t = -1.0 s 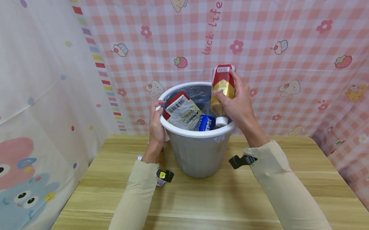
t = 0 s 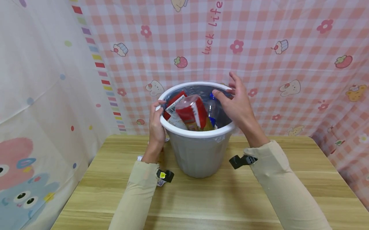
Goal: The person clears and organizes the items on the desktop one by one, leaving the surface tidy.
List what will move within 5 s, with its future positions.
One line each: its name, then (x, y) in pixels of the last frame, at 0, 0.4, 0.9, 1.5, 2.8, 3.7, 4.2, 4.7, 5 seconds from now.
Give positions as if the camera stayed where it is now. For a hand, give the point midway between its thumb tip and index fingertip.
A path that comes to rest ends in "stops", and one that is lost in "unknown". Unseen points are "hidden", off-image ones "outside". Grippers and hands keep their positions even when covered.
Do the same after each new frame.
left hand: (163, 106) (163, 106) (163, 106) (163, 106) (164, 106) (163, 104) (150, 109) (147, 131) (146, 142)
right hand: (219, 83) (220, 82) (221, 83) (224, 93) (227, 97) stops

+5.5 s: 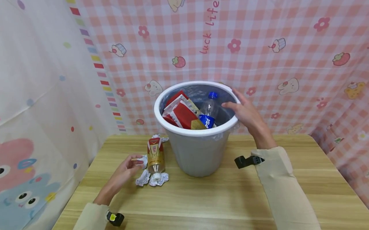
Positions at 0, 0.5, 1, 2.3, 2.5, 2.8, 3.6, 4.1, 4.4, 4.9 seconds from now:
crumpled white paper ball: (142, 178) (142, 178) (144, 177) (143, 176) (143, 175) (141, 173) (138, 163) (136, 147) (135, 139) (139, 121)
left hand: (144, 159) (145, 170) (146, 172) (146, 172) (145, 170) (142, 168) (137, 158) (133, 144) (132, 136) (136, 120)

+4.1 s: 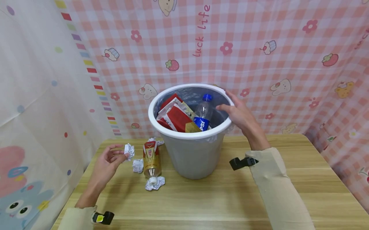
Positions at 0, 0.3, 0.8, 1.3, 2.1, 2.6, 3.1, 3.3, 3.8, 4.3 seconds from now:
crumpled white paper ball: (129, 151) (128, 143) (132, 125) (137, 111) (154, 94) (171, 89) (173, 89) (174, 90) hidden hidden
left hand: (128, 148) (127, 140) (130, 123) (135, 109) (151, 95) (166, 90) (168, 90) (170, 91) (173, 92) (167, 93)

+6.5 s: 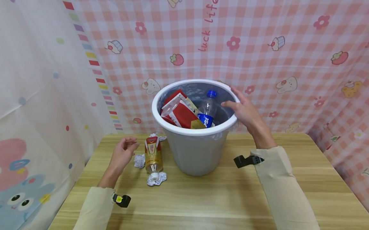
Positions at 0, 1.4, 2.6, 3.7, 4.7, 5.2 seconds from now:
crumpled white paper ball: (139, 161) (139, 161) (140, 161) (137, 160) (130, 134) (132, 118)
left hand: (139, 140) (138, 153) (140, 156) (136, 155) (129, 131) (129, 115)

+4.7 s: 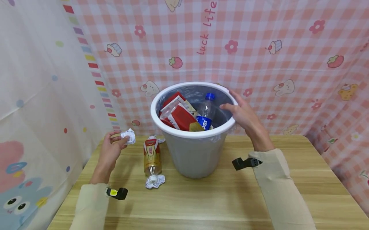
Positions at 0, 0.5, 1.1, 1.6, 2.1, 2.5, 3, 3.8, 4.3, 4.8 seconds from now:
crumpled white paper ball: (129, 136) (131, 120) (138, 102) (150, 93) (166, 89) (172, 90) (175, 92) (182, 99) hidden hidden
left hand: (127, 133) (128, 117) (135, 99) (146, 91) (161, 87) (166, 88) (169, 89) (173, 90) (172, 90) (167, 90)

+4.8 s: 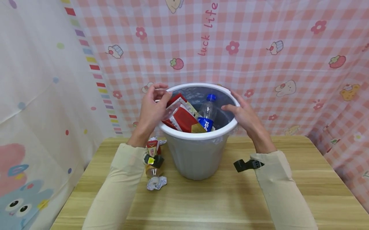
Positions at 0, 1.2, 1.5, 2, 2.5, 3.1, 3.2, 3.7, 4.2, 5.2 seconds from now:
left hand: (169, 91) (143, 106) (143, 119) (143, 135) (146, 140) (148, 142) (148, 142) (152, 145) (151, 147) (144, 144)

